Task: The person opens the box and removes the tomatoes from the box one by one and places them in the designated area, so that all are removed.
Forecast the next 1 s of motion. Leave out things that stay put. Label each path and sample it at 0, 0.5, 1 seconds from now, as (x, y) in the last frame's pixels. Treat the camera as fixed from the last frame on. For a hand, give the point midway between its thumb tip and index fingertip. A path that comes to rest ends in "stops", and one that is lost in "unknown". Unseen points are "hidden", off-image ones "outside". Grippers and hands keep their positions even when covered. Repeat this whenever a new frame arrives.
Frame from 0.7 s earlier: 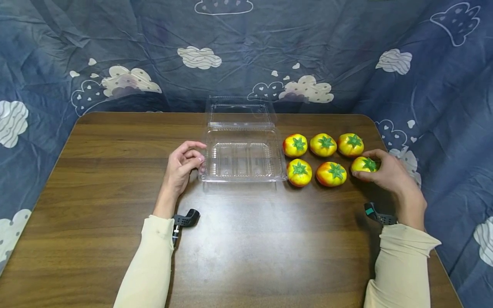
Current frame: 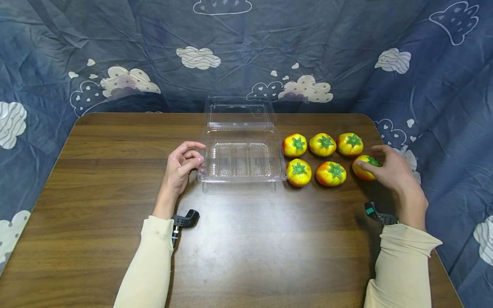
right hand: (370, 155) (365, 142) (346, 137)

